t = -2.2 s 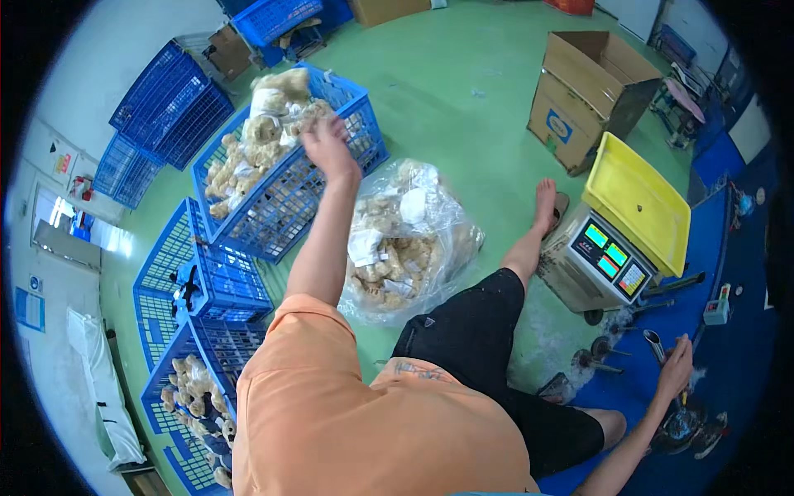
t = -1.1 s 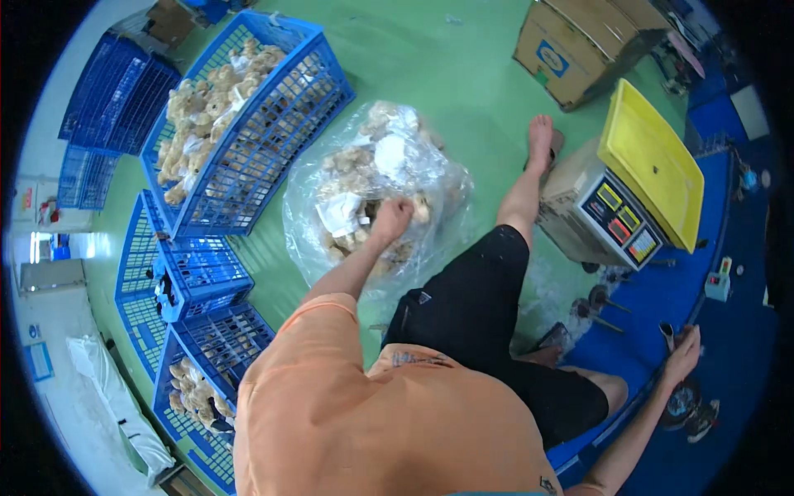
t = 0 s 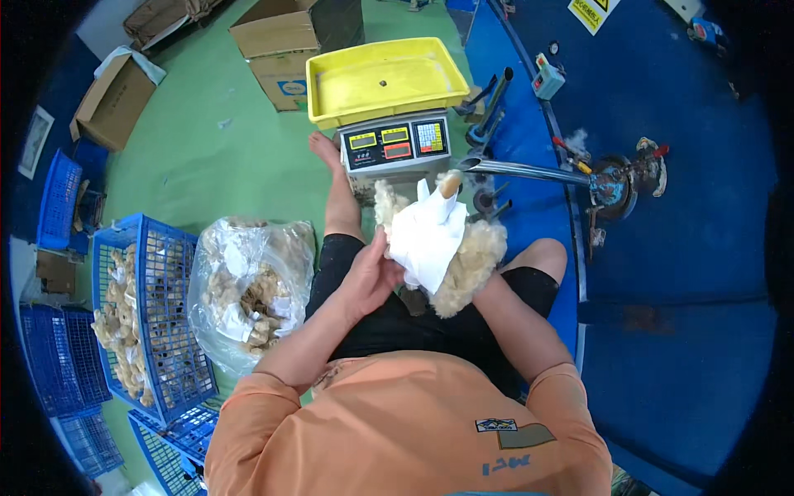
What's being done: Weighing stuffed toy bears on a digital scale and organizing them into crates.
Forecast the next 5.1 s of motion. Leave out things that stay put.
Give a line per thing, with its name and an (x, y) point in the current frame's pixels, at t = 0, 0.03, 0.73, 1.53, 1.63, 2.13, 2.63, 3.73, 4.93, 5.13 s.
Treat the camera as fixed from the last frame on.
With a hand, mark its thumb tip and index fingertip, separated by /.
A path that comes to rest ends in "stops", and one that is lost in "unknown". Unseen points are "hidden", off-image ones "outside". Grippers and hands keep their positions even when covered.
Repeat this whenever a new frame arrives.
cream teddy bear in white shirt: (437, 244) (438, 244) (421, 208) (425, 191) (426, 180) (432, 188) (480, 161) (470, 183) (465, 191) (438, 178)
left hand: (385, 241)/(377, 219) (385, 237)/(378, 217) (408, 179)/(413, 177) (419, 168)/(419, 168) (416, 156)/(420, 160) (434, 164)/(435, 167) (492, 150)/(483, 147) (447, 193)/(447, 178) (445, 176)/(450, 162) (418, 161)/(423, 149)
right hand: (447, 222)/(429, 207) (448, 222)/(430, 206) (424, 212)/(423, 200) (434, 210)/(436, 199) (437, 202)/(441, 190) (438, 204)/(442, 198) (473, 182)/(478, 185) (497, 149)/(497, 141) (463, 180)/(478, 165) (441, 152)/(465, 154)

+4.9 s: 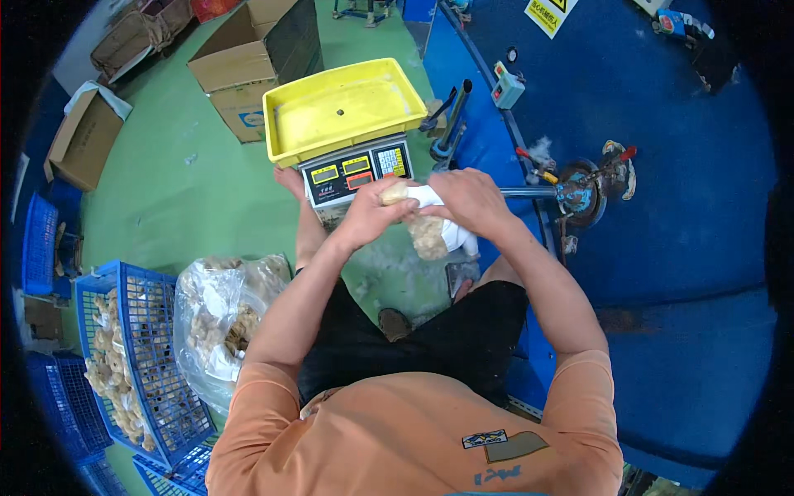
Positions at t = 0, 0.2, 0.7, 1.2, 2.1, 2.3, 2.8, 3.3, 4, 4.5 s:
cream teddy bear in white shirt: (429, 217) (401, 206) (480, 198) (463, 201) (481, 191) (479, 186) (444, 194) (437, 188) (438, 187) (434, 193)
left hand: (409, 205)/(413, 189) (381, 192)/(384, 178) (418, 197)/(424, 182) (414, 171)/(422, 178) (432, 175)/(443, 178) (427, 167)/(432, 172) (417, 202)/(405, 170) (433, 219)/(396, 160) (416, 214)/(396, 162) (413, 223)/(390, 174)
right hand: (426, 206)/(440, 189) (402, 180)/(427, 178) (470, 204)/(478, 179) (446, 209)/(453, 183) (497, 153)/(505, 162) (487, 151)/(498, 163) (442, 151)/(456, 162) (469, 163)/(466, 158) (481, 212)/(489, 206) (471, 193)/(486, 192)

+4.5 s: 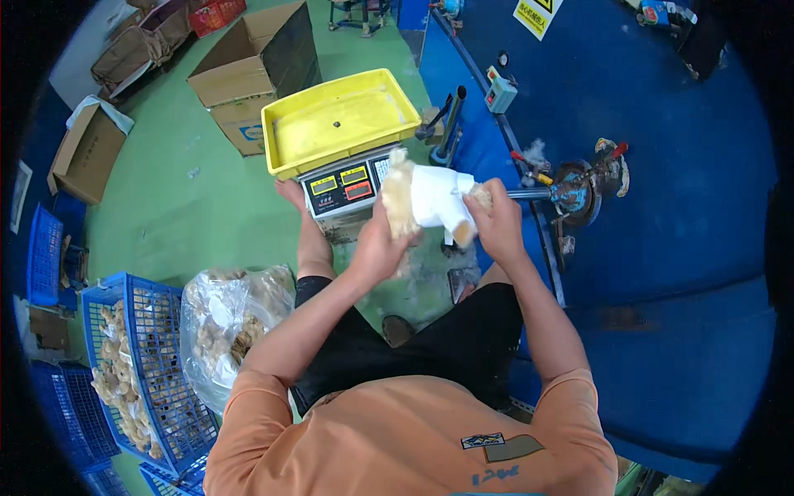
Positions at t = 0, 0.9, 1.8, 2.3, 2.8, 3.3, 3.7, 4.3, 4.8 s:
cream teddy bear in white shirt: (429, 200) (457, 220) (446, 223) (430, 195) (419, 200) (444, 193) (428, 196) (414, 211) (408, 214)
left hand: (410, 230)/(385, 182) (433, 203)/(437, 204) (415, 184)/(434, 181) (415, 161)/(429, 165) (409, 181)/(419, 171) (422, 196)/(428, 185) (405, 184)/(425, 177) (421, 216)/(413, 192) (440, 218)/(433, 186)
right hand: (465, 199)/(480, 197) (488, 184)/(509, 187) (436, 210)/(452, 174) (447, 208)/(454, 180) (441, 199)/(448, 172) (462, 205)/(472, 187) (455, 204)/(452, 188) (439, 212)/(438, 192) (432, 215)/(440, 188)

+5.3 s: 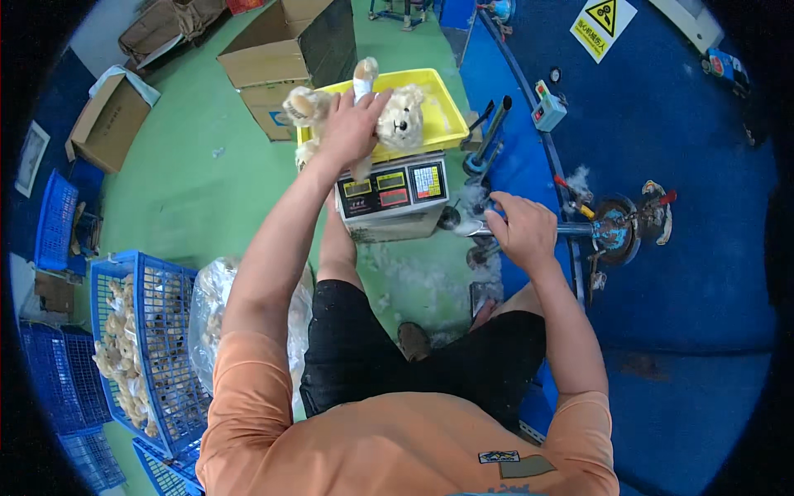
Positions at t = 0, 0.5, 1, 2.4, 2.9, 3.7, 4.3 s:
cream teddy bear in white shirt: (360, 120) (361, 114) (371, 108) (354, 260) (341, 264) (118, 287) (118, 287)
left hand: (380, 134)/(386, 98) (406, 294)/(408, 278) (401, 95)/(402, 72) (363, 279)/(335, 234) (353, 290)/(328, 262) (251, 299)/(254, 301) (298, 346)/(298, 349)
right hand: (486, 213)/(496, 196) (490, 206)/(500, 201) (493, 209)/(503, 207) (392, 312)/(386, 324) (430, 251)/(413, 251) (435, 307)/(432, 295) (454, 328)/(453, 321)

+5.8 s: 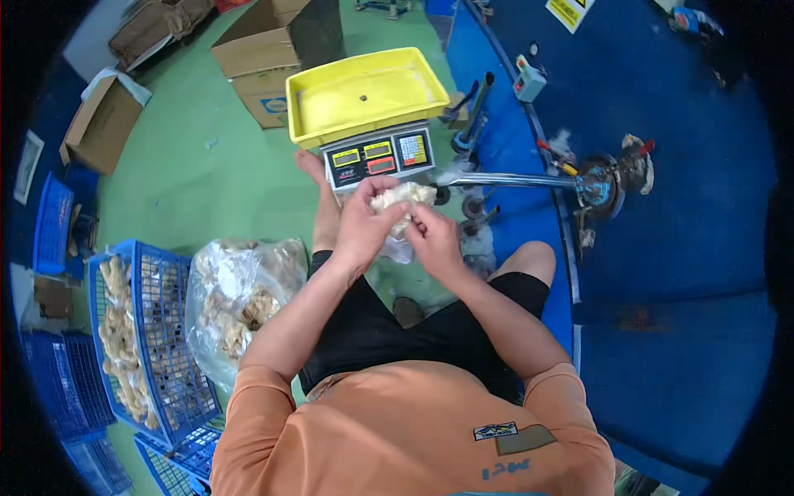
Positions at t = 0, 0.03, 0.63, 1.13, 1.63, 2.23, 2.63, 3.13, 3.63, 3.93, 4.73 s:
cream teddy bear in white shirt: (401, 213) (403, 213) (412, 205) (420, 189) (446, 180) (478, 194) (460, 197) (464, 202) (482, 196) (473, 197) (469, 191)
left hand: (388, 190)/(390, 183) (394, 194)/(395, 186) (400, 178)/(399, 171) (410, 175)/(409, 169) (441, 140)/(443, 128) (443, 201)/(444, 179) (478, 242)/(481, 231) (482, 256)/(489, 248) (465, 229)/(461, 202) (456, 197)/(456, 173) (437, 185)/(445, 175)
right hand: (408, 226)/(408, 216) (410, 226)/(412, 217) (414, 226)/(414, 215) (408, 230)/(409, 217) (439, 204)/(449, 204) (502, 175)/(510, 158) (463, 171)/(465, 161) (465, 162)/(465, 158) (479, 194)/(494, 177) (473, 196)/(488, 179) (482, 163)/(492, 159)

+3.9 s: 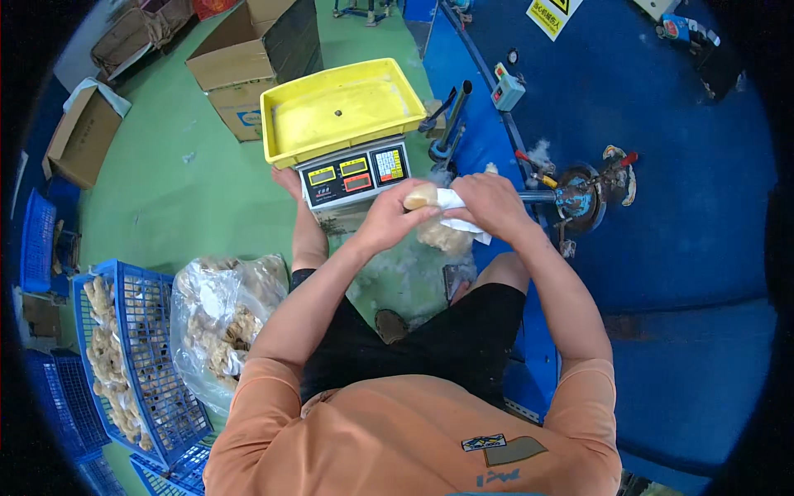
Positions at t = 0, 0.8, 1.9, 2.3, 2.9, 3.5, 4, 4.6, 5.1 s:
cream teddy bear in white shirt: (449, 212) (445, 206) (441, 206) (424, 187) (462, 188) (427, 192) (426, 198) (428, 226) (428, 200)
left hand: (431, 213)/(431, 189) (412, 201)/(420, 190) (409, 180)/(408, 173) (390, 182)/(397, 173) (423, 172)/(427, 181) (400, 204)/(390, 175) (425, 224)/(391, 160) (405, 278)/(407, 255) (424, 232)/(399, 181)
right hand: (449, 211)/(464, 193) (458, 178)/(467, 173) (452, 211)/(453, 189) (445, 172)/(460, 171) (485, 161)/(497, 175) (446, 163)/(460, 172) (438, 158)/(448, 168) (434, 154)/(447, 164) (489, 192)/(493, 186)

